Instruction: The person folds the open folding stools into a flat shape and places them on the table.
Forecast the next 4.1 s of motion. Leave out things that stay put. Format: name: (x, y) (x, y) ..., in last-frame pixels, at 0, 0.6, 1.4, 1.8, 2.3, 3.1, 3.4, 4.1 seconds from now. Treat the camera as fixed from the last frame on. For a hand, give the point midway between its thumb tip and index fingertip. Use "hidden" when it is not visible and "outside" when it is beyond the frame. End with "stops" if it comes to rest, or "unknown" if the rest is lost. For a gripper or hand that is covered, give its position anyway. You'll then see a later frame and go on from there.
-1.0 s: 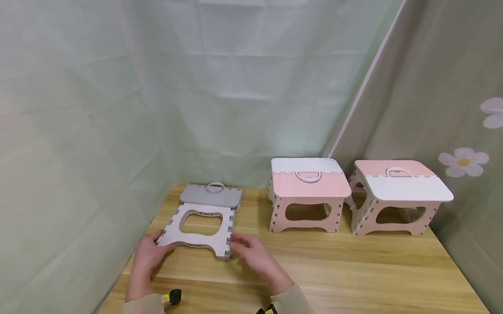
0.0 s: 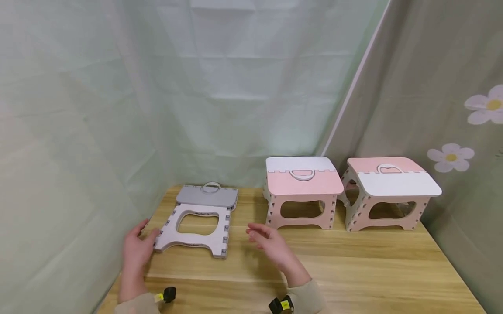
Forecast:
pink and white folding stool: (303, 192) (303, 192) (303, 192) (303, 192) (303, 192) (299, 200) stops
left hand: (142, 225) (164, 210) (235, 201) (254, 206) (261, 210) (260, 214) (261, 217) (265, 225)
right hand: (241, 230) (282, 221) (323, 204) (332, 203) (325, 208) (315, 221) (313, 227) (307, 228)

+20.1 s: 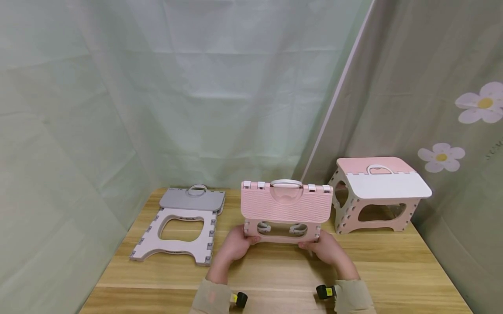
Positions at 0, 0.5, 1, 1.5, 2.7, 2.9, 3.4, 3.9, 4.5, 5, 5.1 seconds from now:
left hand: (249, 238) (250, 238) (250, 239) (250, 240) (241, 225) (243, 225) (246, 231) stops
right hand: (293, 243) (293, 244) (292, 244) (292, 244) (302, 235) (302, 235) (300, 242) stops

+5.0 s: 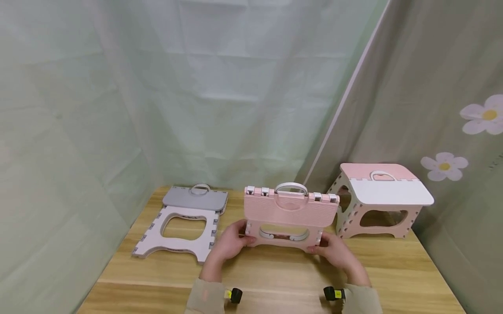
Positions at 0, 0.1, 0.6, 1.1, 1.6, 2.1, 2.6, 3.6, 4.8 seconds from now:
pink and white folding stool: (288, 218) (289, 219) (290, 217) (288, 217) (278, 223) (267, 229) (266, 230) stops
left hand: (246, 232) (247, 232) (247, 231) (244, 234) (236, 239) (229, 248) (230, 239) (230, 243) (232, 232)
right hand: (299, 246) (300, 246) (301, 243) (300, 250) (293, 258) (288, 258) (286, 252) (281, 253) (299, 240)

